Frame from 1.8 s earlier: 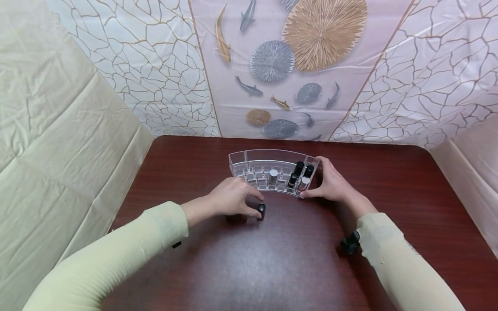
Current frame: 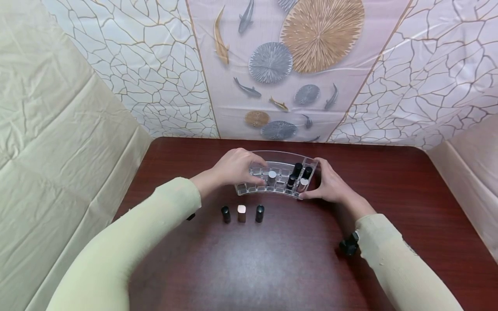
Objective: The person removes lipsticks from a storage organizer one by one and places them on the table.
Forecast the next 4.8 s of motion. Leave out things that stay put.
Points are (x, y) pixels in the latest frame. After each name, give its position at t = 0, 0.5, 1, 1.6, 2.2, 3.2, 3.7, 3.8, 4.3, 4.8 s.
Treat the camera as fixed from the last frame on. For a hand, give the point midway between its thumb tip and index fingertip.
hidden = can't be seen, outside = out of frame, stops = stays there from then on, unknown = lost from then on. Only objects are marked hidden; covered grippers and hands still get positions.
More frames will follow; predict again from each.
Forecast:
lipstick with round silver cap: (272, 179) (272, 179) (272, 179) (272, 179) (272, 179) (273, 177) (273, 186) (274, 190) (276, 203) (278, 209)
left hand: (271, 175) (273, 173) (274, 174) (276, 175) (277, 177) (278, 175) (279, 184) (279, 187) (282, 199) (284, 206)

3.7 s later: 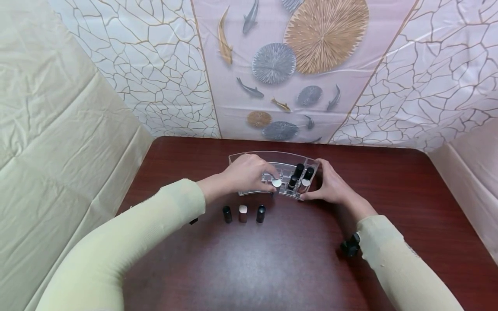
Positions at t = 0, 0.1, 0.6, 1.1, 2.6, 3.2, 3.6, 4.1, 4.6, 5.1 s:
lipstick with round silver cap: (275, 187) (276, 190) (278, 203) (279, 209) (277, 217) stops
left hand: (281, 185) (281, 187) (284, 200) (285, 207) (284, 208) (270, 183) (259, 176) (244, 170) (236, 168) (233, 168)

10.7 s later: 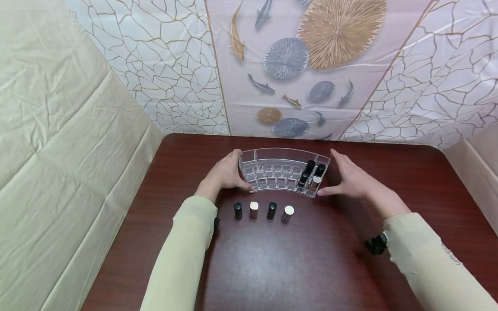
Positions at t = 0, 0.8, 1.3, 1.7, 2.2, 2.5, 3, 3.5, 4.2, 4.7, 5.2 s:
black lipstick tube: (310, 167) (310, 167) (310, 167) (310, 167) (310, 166) (310, 166) (311, 164) (315, 161) (310, 184) (306, 202) (304, 212)
right hand: (328, 169) (313, 159) (311, 160) (312, 162) (311, 164) (312, 165) (313, 161) (319, 157) (315, 181) (310, 198) (308, 208)

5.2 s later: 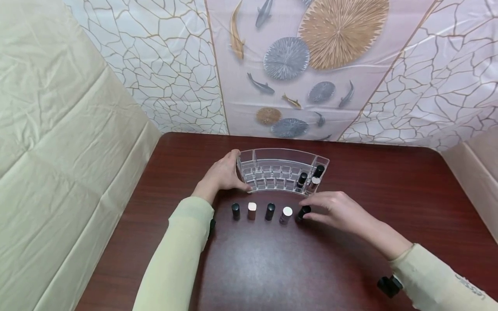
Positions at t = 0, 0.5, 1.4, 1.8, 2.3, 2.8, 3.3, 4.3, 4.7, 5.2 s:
right hand: (307, 209) (306, 212) (311, 195) (315, 182) (314, 173) (311, 175) (308, 175) (306, 177) (306, 176) (310, 172)

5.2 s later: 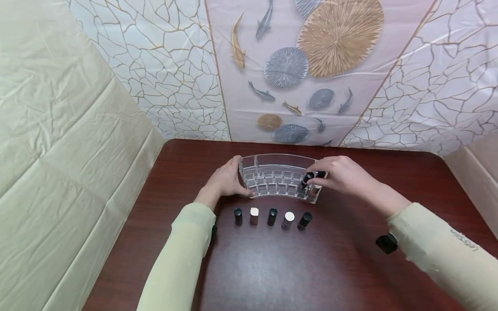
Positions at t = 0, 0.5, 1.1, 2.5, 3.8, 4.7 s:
black lipstick with thin band: (307, 181) (311, 185) (325, 195) (322, 221) stops
right hand: (311, 177) (317, 182) (331, 192) (325, 218) (326, 218) (331, 214)

